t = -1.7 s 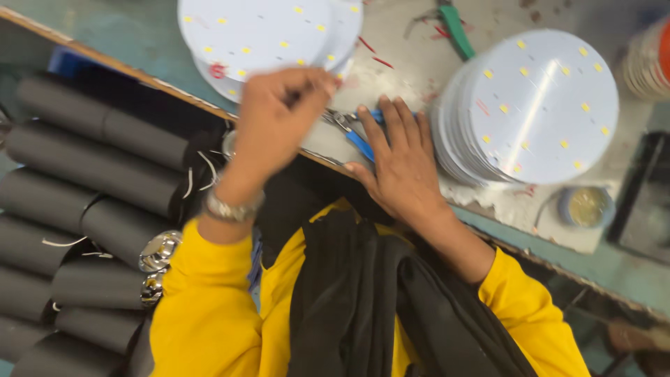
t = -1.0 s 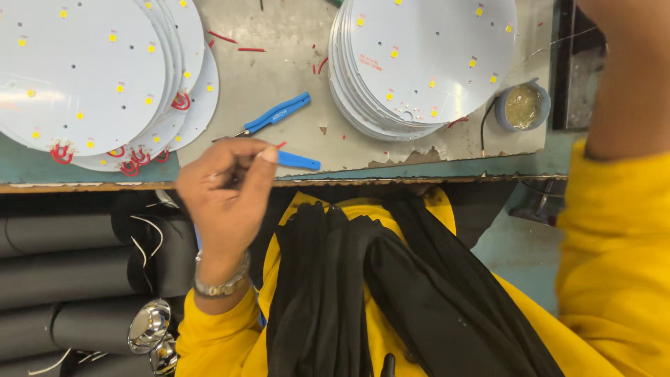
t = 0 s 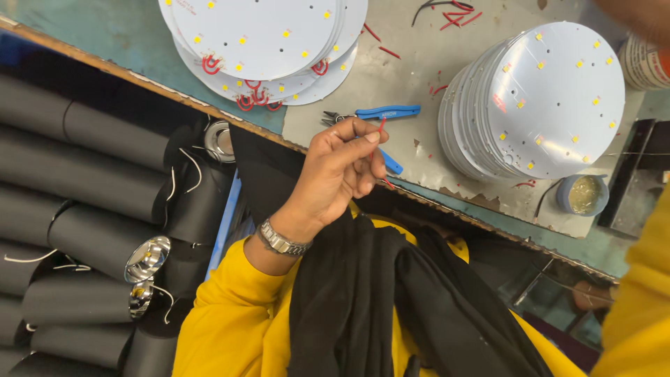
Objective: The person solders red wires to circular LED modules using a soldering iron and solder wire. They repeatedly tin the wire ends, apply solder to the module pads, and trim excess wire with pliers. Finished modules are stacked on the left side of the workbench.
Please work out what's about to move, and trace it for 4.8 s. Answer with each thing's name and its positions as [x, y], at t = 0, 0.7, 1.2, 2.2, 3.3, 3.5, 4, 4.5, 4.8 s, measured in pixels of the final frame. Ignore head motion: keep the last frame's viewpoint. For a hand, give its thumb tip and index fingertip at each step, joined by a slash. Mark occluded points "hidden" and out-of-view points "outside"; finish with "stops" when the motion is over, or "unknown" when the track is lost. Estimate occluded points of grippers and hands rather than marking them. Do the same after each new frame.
short red wire: [377, 147] [453, 210] [446, 208] [438, 244] [386, 201] [422, 217] [512, 250] [534, 241] [532, 241]
green-handled wire stripper: [461, 101] [455, 239] [454, 245] [442, 262] [384, 71] stops
small round blue flux tin: [583, 195] [583, 195] [583, 195] [583, 195] [583, 195] [583, 195] [583, 195] [568, 244] [568, 244]
left hand: [372, 136]/[379, 138] [445, 215]/[446, 212] [438, 213]/[436, 212] [409, 234]/[414, 233] [376, 205]/[376, 202] [413, 219]/[413, 217] [497, 249]/[497, 245] [524, 245]/[525, 242] [523, 245]/[521, 241]

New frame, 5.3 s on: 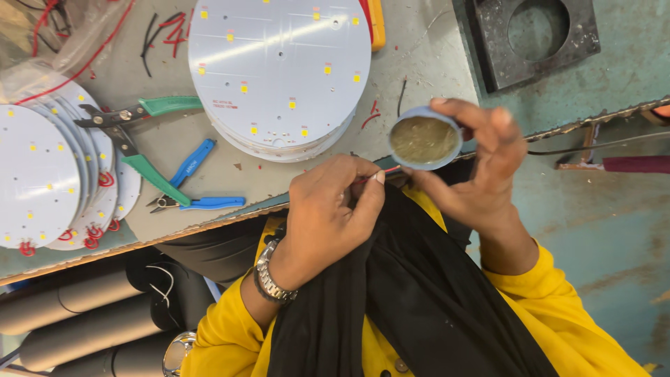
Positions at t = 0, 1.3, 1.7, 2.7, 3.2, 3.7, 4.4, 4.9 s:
short red wire: [390, 170] [301, 163] [281, 174] [283, 184] [283, 182] [288, 181] [288, 176] [291, 177]
small round blue flux tin: [425, 139] [426, 93] stops
blue soldering iron: hidden hidden hidden [614, 52] [575, 25] outside outside outside
left hand: [378, 175]/[373, 175] [297, 172]/[286, 176] [275, 185]/[265, 189] [280, 188]/[273, 199] [280, 187]/[274, 197] [283, 188]/[279, 197] [285, 182]/[279, 193] [286, 183]/[281, 191]

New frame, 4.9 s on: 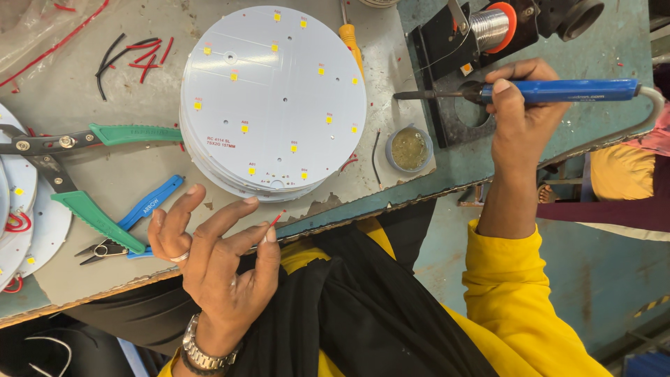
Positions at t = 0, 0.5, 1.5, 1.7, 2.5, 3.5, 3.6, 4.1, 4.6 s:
short red wire: [275, 221] [275, 223] [290, 182] [298, 177] [306, 170] stops
blue soldering iron: [520, 92] [519, 95] [527, 104] [516, 106] [471, 134] [464, 129] [460, 130] [466, 125] [455, 128]
left hand: [270, 228]/[264, 237] [271, 230]/[265, 239] [285, 191]/[279, 203] [293, 186]/[284, 196] [303, 180]/[295, 192] [300, 181]/[293, 187] [301, 180]/[292, 185] stops
right hand: [503, 82]/[498, 85] [506, 81]/[503, 83] [558, 97]/[534, 110] [542, 105]/[522, 109] [489, 131]/[486, 114] [471, 123]/[475, 104] [468, 124]/[472, 105] stops

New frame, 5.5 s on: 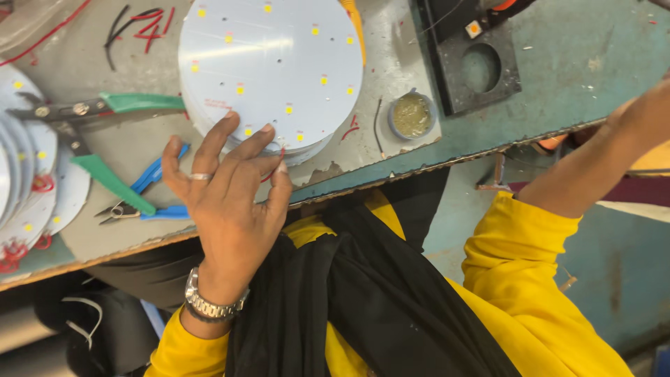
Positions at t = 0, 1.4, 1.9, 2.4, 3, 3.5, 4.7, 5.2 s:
short red wire: [281, 154] [266, 112] [284, 141] [287, 141] [287, 142] [286, 143] [284, 142] [288, 131]
left hand: [281, 164]/[275, 167] [271, 138]/[260, 130] [300, 159]/[270, 143] [299, 148]/[275, 141] [293, 149]/[275, 138] [290, 149]/[277, 144] [272, 150]/[267, 140] [282, 135]/[280, 130]
right hand: [654, 36]/[639, 46] [298, 123]/[267, 114] [286, 127]/[279, 118] [286, 126]/[280, 117] [283, 133]/[278, 117] [290, 129]/[286, 117] [293, 128]/[293, 116] [301, 126]/[295, 115]

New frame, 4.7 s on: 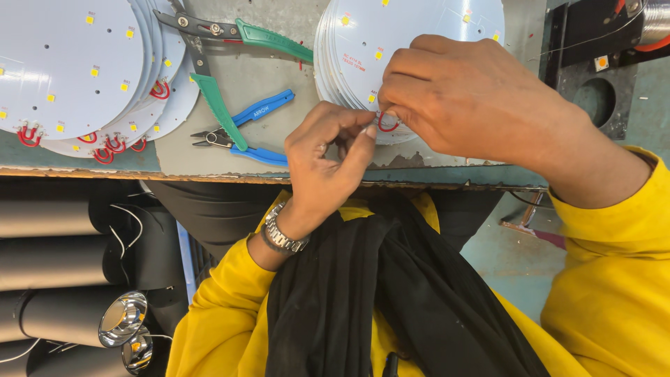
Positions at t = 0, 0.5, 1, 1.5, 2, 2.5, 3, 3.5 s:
short red wire: [384, 125] [391, 115] [402, 98] [446, 64] [413, 88] stops
blue-handled cutting pliers: [241, 133] [241, 133] [241, 133] [241, 145] [429, 39] [455, 120] [457, 111] [455, 112]
left hand: [367, 128]/[367, 117] [384, 116]/[381, 111] [394, 113]/[392, 108] [396, 120]/[391, 108] [392, 116]/[401, 112] [397, 120]/[404, 113] stops
right hand: [399, 113]/[404, 101] [406, 113]/[406, 101] [299, 63]/[300, 34] [291, 160]/[239, 102] [498, 70]/[423, 2] [465, 148]/[440, 110] [479, 140]/[441, 102] [462, 139]/[444, 104]

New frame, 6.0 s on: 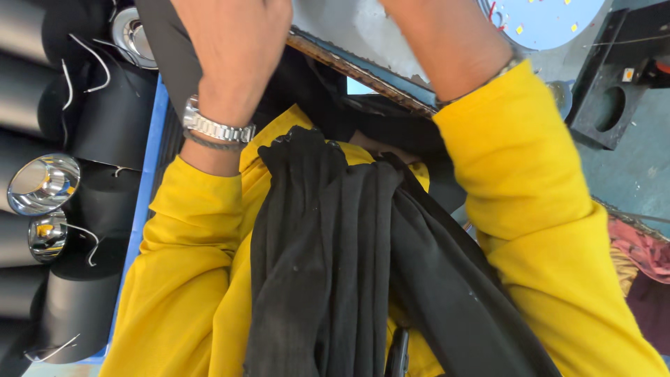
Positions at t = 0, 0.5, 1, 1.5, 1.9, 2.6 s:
short red wire: [496, 18] [496, 18] [474, 29] [452, 39] [473, 50] [499, 65]
green-handled wire stripper: hidden hidden outside [483, 115] [450, 123] [467, 139]
round white LED module: [539, 13] [539, 13] [539, 13] [539, 13] outside outside

